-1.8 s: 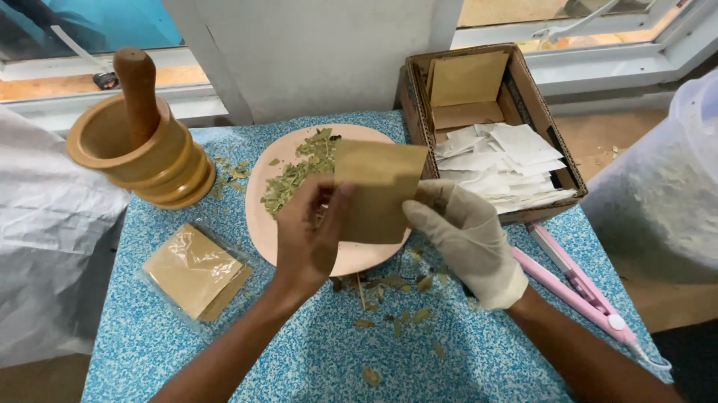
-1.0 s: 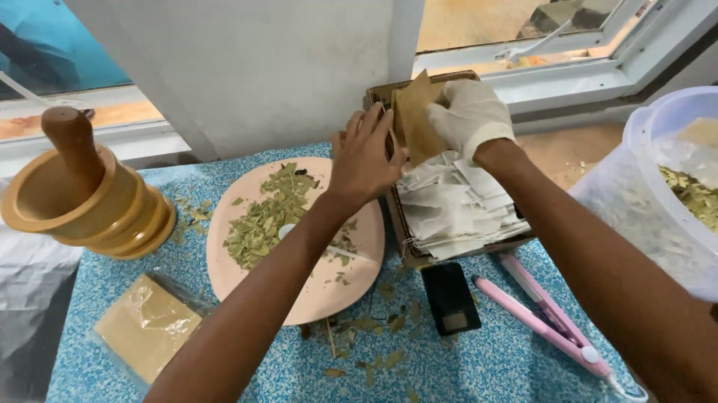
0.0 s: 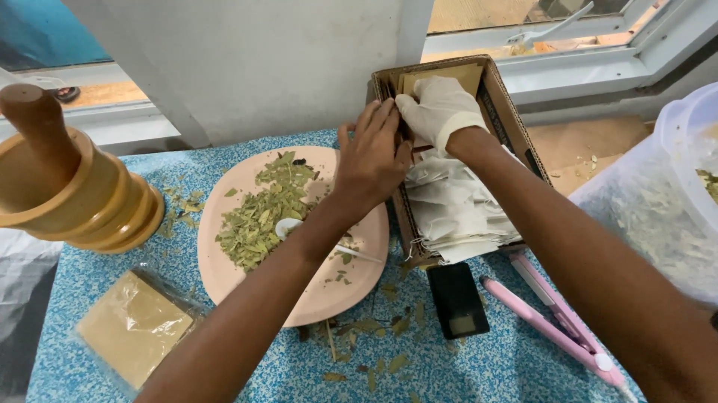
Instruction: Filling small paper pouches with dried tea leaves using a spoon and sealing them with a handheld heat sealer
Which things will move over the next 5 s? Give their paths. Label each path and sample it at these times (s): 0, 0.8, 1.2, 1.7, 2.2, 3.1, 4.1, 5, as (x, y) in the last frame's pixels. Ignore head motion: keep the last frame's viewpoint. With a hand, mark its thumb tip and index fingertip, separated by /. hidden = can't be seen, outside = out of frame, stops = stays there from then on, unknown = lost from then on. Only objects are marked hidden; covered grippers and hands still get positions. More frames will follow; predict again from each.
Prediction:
brown paper pouch: (404, 92) hidden hidden hidden hidden (404, 122) stops
white tea bag with string: hidden hidden hidden hidden hidden hidden (500, 169) (482, 173)
left hand: (408, 139)/(397, 105) (413, 141)/(404, 105) (409, 144)/(403, 108) (410, 145)/(405, 110) (413, 146)/(405, 112) (458, 154)/(461, 145) (465, 167)/(479, 137) (439, 178)/(452, 116)
right hand: (401, 97)/(415, 113) (418, 181)/(419, 170) (419, 181)/(423, 178) (420, 166)/(436, 158) (407, 162)/(402, 141) (468, 157)/(480, 147) (496, 166)/(486, 150) (459, 127)/(441, 126)

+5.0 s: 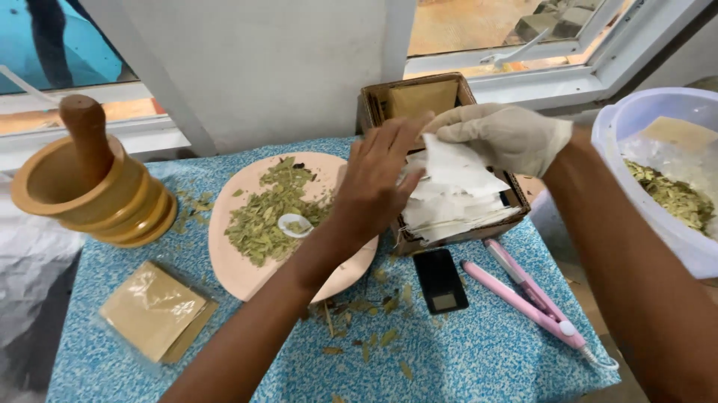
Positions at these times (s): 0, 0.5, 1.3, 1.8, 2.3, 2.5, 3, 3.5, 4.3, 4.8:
white tea bag with string: (454, 168) (310, 259) (327, 299) (336, 292) (345, 281) (345, 284) (329, 296) (326, 289) (320, 287) (319, 285)
left hand: (419, 171)/(427, 120) (301, 249)/(302, 241) (319, 285)/(324, 282) (312, 282)/(321, 279) (323, 288)/(332, 279) (326, 289)/(333, 280) (334, 302)/(322, 252) (317, 287)/(317, 275) (312, 287)/(312, 280) (316, 287)/(315, 285)
right hand: (434, 130)/(421, 131) (325, 251)/(298, 226) (327, 288)/(324, 274) (338, 283)/(334, 269) (343, 265)/(346, 255) (341, 265)/(343, 254) (320, 291)/(319, 280) (331, 284)/(327, 269) (340, 282)/(329, 276) (332, 294)/(322, 282)

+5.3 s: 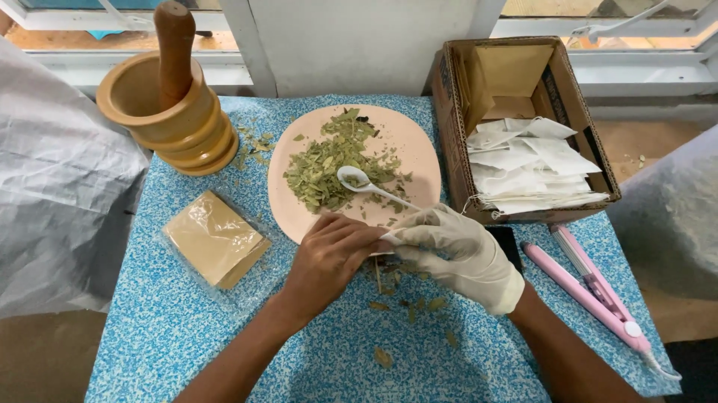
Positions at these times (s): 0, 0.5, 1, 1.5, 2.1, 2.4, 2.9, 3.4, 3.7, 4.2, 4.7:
white tea bag with string: (390, 240) (383, 238) (381, 255) (379, 259) (374, 254) (373, 249) (389, 241) (399, 231) (394, 227) (394, 226) (396, 237)
left hand: (384, 242)/(385, 237) (405, 270)/(390, 215) (402, 270)/(388, 233) (397, 269)/(387, 244) (396, 257)/(379, 241) (392, 258)/(378, 238) (396, 249)/(384, 228) (388, 233)/(381, 235) (376, 225)/(372, 226) (380, 226)/(375, 228) (388, 236)/(377, 220)
right hand: (399, 250)/(398, 239) (394, 254)/(387, 232) (388, 279)/(378, 252) (375, 285)/(364, 255) (413, 237)/(402, 224) (402, 242)/(392, 228) (397, 234)/(401, 207) (404, 221)/(409, 200) (386, 250)/(386, 233) (388, 248)/(386, 237) (382, 241)/(378, 232)

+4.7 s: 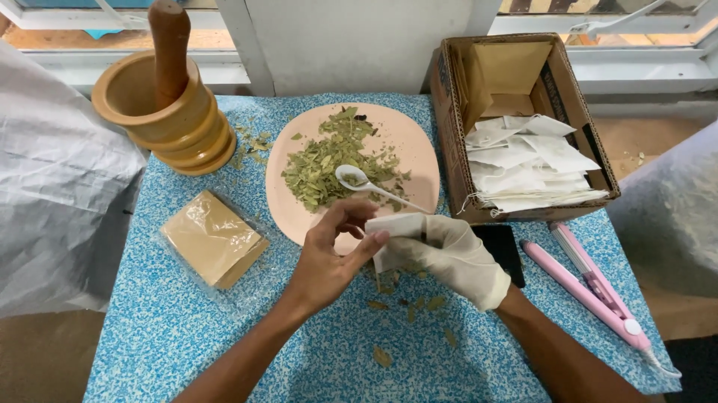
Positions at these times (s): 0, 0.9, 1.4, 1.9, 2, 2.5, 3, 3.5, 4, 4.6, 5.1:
white tea bag with string: (394, 235) (396, 243) (401, 239) (403, 236) (406, 230) (401, 248) (399, 237) (396, 236) (399, 228) (392, 226) (386, 219)
pink handheld heat sealer: (586, 283) (586, 283) (586, 283) (586, 283) (586, 283) (586, 283) (586, 283) (586, 283) (574, 276) (515, 264) (416, 223)
left hand: (385, 234)/(374, 219) (380, 230)/(382, 232) (380, 232)/(388, 232) (375, 233)/(387, 234) (373, 232)/(383, 228) (389, 245)/(391, 234) (385, 236)/(387, 230) (382, 232)/(385, 228) (374, 233)/(379, 219) (371, 233)/(375, 218) (367, 229)/(372, 213)
right hand: (379, 240)/(376, 231) (398, 224)/(394, 217) (405, 228)/(400, 216) (411, 218)/(409, 208) (407, 218)/(406, 207) (400, 228)/(397, 220) (397, 228)/(396, 216) (401, 233)/(404, 211) (557, 289)/(614, 252) (501, 298)/(523, 224) (413, 248)/(420, 182)

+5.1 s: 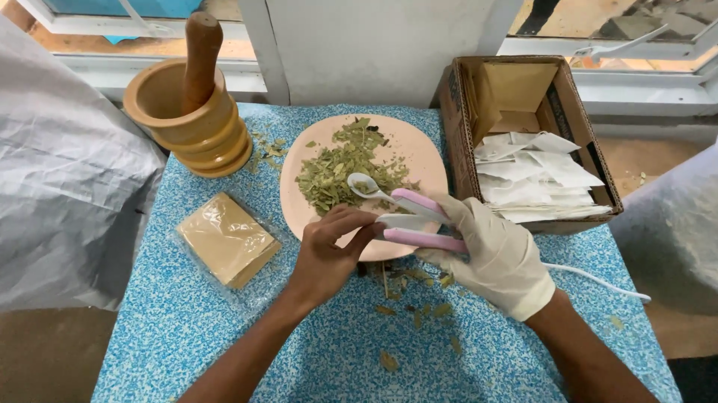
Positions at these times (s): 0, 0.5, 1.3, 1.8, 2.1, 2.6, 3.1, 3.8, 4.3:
white tea bag with string: (398, 223) (402, 234) (403, 252) (406, 253) (407, 252) (405, 255) (402, 258) (406, 255) (403, 252)
pink handheld heat sealer: (432, 226) (430, 240) stops
left hand: (380, 232)/(386, 217) (384, 246)/(394, 232) (387, 247)/(395, 231) stops
right hand: (424, 251)/(433, 188) (432, 259)/(433, 218) (431, 257)/(436, 221) (439, 249)/(427, 222) (441, 251)/(441, 221) (435, 253)/(439, 223) (436, 255)/(433, 220) (441, 255)/(395, 235) (433, 257)/(434, 222)

